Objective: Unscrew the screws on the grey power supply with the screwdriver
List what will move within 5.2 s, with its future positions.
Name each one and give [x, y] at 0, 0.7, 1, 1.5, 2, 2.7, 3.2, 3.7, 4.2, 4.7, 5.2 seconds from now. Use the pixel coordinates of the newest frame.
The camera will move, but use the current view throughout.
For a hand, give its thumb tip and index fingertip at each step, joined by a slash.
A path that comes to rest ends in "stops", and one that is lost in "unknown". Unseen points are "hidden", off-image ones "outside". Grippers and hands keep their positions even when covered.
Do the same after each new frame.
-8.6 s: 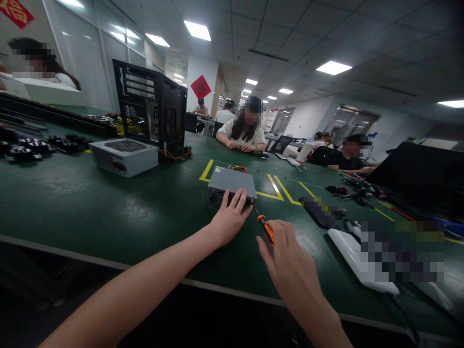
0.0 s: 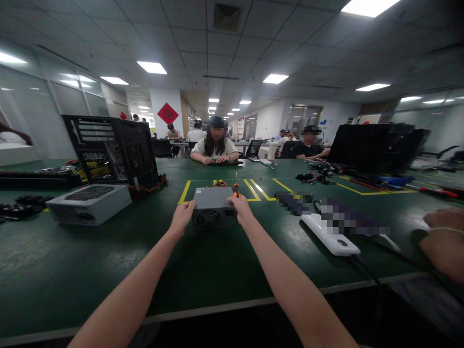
orange and black screwdriver: [236, 190] [250, 194] [249, 193] [247, 192] [255, 189] [258, 215] [260, 222] [262, 230] [258, 243] [266, 257] [264, 255]
left hand: [197, 202]/[198, 210] [232, 232]/[235, 231] [229, 229]/[234, 226] [229, 226]/[240, 213] [221, 237]/[223, 237] [208, 229]/[217, 224] [212, 232]/[219, 229] [217, 234]/[219, 231] [215, 229]/[217, 229] [221, 230]/[223, 229] [222, 232]/[225, 231]
right hand: [231, 191]/[231, 192] [242, 192]/[241, 193] [240, 193]/[241, 197] [240, 193]/[241, 198] [255, 184]/[252, 194] [255, 214]/[253, 220] unknown

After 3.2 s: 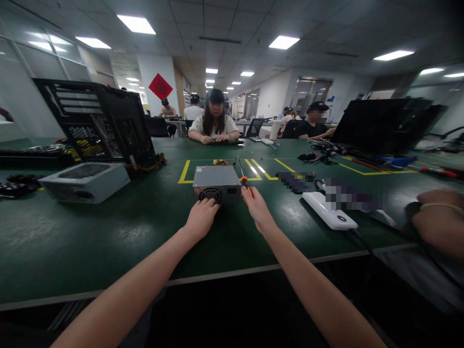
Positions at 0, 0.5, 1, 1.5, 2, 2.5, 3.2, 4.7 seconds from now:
orange and black screwdriver: [264, 198] [266, 206] [262, 218] [271, 231] [269, 229] [253, 218] [268, 224] [256, 226]
left hand: [214, 209]/[220, 206] [219, 210]/[221, 208] [217, 205]/[219, 206] [224, 207]/[226, 206] [225, 208]/[228, 207] [226, 208]/[230, 206] [231, 218]/[235, 203] [227, 216]/[234, 205]

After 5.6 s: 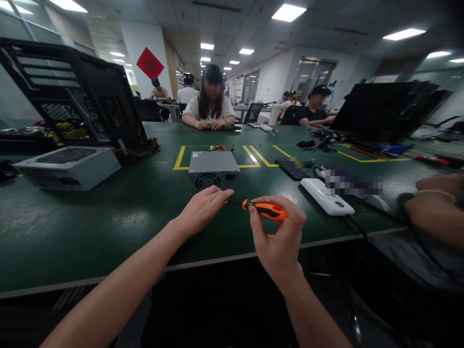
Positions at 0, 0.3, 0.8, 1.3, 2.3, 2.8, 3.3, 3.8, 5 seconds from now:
orange and black screwdriver: [260, 208] [255, 210] [255, 207] [249, 194] [240, 192] [239, 195] [236, 196] [235, 195] [232, 191]
left hand: [225, 203]/[233, 192] [224, 201]/[232, 192] [225, 201]/[231, 186] [219, 194]/[223, 187] [222, 189]/[226, 180] [223, 187]/[226, 180] [221, 187]/[226, 180] [222, 189]/[224, 182] [215, 187]/[223, 177]
right hand: [252, 212]/[264, 200] [251, 216]/[261, 204] [253, 210]/[262, 200] [247, 201]/[255, 190] [241, 201]/[242, 190] [239, 204]/[238, 195] [238, 204]/[234, 198] [232, 203]/[236, 194] [230, 204]/[233, 196]

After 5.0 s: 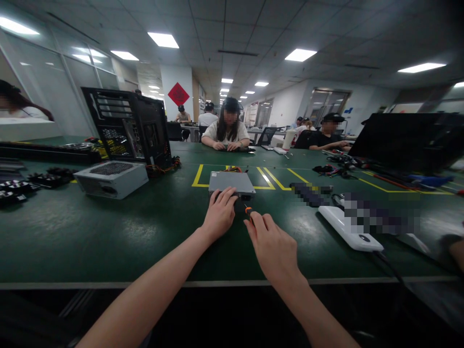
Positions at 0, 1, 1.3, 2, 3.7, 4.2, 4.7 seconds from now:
orange and black screwdriver: [249, 213] [249, 214] [249, 214] [254, 214] [255, 221] stops
right hand: [247, 225]/[250, 217] [251, 226]/[244, 215] [251, 226]/[248, 216] [252, 223]/[252, 215] [255, 228]/[255, 224] [253, 230]/[253, 223] [257, 229]/[256, 218]

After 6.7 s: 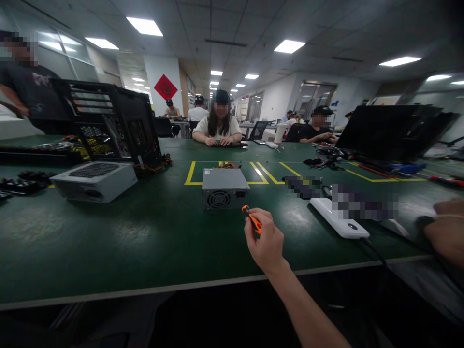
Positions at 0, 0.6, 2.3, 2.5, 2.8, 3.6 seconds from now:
orange and black screwdriver: [251, 217] [249, 219] [252, 219] [251, 219] [252, 215] [242, 213]

